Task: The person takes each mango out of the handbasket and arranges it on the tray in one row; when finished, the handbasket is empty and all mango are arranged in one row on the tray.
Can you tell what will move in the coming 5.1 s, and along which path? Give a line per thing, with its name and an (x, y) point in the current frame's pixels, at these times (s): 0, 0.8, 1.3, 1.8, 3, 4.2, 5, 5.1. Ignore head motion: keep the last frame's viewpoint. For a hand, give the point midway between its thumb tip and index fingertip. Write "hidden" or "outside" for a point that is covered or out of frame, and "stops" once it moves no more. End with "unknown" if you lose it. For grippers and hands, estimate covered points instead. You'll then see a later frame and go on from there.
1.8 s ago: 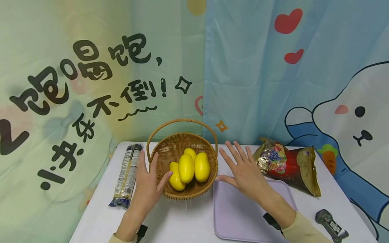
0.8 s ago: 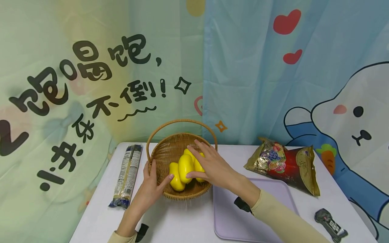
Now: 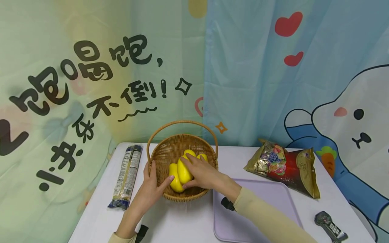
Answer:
yellow mango: (185, 170) (184, 168) (198, 163) (222, 161) (226, 189) (222, 190) stops
right hand: (187, 170) (187, 168) (200, 164) (225, 164) (227, 188) (224, 183) (226, 148) (222, 149)

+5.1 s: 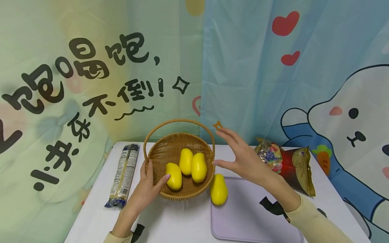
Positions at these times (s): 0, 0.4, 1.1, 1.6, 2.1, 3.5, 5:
yellow mango: (199, 167) (199, 167) (197, 168) (197, 167) (197, 168) (221, 157) (238, 187)
right hand: (219, 147) (202, 154) (195, 164) (198, 169) (198, 169) (222, 161) (238, 186)

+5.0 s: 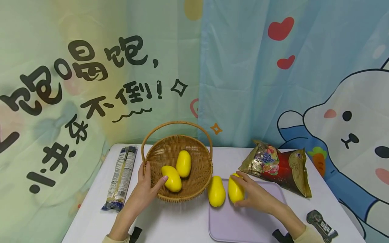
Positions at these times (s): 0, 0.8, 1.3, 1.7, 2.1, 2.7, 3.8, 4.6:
right hand: (236, 188) (233, 190) (233, 190) (234, 189) (239, 180) (232, 164) (190, 159) (186, 162)

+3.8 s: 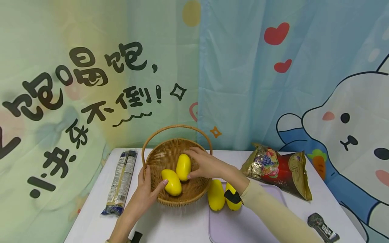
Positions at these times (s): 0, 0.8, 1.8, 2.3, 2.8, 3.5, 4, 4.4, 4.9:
yellow mango: (184, 167) (182, 168) (182, 167) (182, 167) (182, 165) (198, 166) (228, 166) (251, 182) (252, 193)
right hand: (189, 163) (186, 166) (184, 167) (183, 166) (183, 165) (199, 168) (230, 168) (251, 181) (253, 192)

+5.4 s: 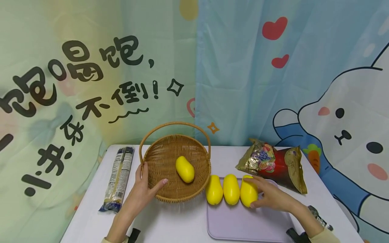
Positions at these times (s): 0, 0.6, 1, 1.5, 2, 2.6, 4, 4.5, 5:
right hand: (249, 190) (249, 189) (252, 182) (254, 174) (244, 159) (204, 158) (185, 165) (185, 167) (183, 168)

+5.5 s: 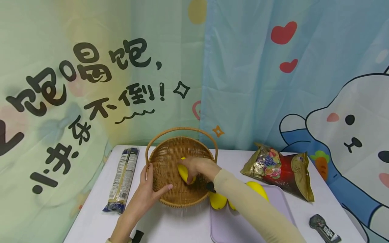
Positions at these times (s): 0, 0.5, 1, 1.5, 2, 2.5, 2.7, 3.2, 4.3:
yellow mango: (186, 171) (186, 167) (188, 168) (211, 167) (249, 169) (279, 189) (281, 196) (279, 200) (279, 200)
right hand: (187, 171) (187, 167) (190, 170) (212, 169) (247, 170) (276, 188) (279, 193) (277, 197) (276, 196)

